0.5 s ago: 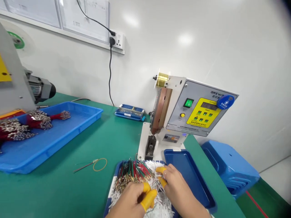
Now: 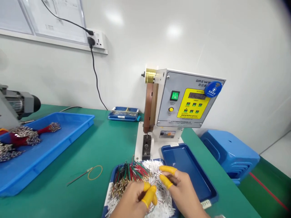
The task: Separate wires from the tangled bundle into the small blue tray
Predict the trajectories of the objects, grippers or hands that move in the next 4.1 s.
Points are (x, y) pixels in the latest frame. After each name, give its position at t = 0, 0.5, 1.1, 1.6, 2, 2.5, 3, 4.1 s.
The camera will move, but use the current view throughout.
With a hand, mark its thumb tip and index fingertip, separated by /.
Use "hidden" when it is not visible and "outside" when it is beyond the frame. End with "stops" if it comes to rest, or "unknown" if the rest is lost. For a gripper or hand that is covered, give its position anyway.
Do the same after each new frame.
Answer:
thin red and dark wire pair: (149, 185) (148, 192) (149, 186) (151, 184) (150, 190) (151, 207) (152, 204) (152, 203)
small white sleeved lead: (160, 173) (160, 177) (156, 183) (156, 185) (162, 176) (160, 179) (160, 179) (163, 183)
left hand: (156, 191)/(154, 209) (156, 206)/outside (153, 193)/(152, 207) (154, 193)/(151, 193) (154, 198)/outside outside outside outside
right hand: (161, 176)/(159, 171) (164, 180)/(160, 172) (168, 196)/(159, 179) (161, 189)/(156, 187) (162, 182)/(164, 172) (161, 184)/(161, 180) (162, 184)/(162, 180) (168, 180)/(165, 181)

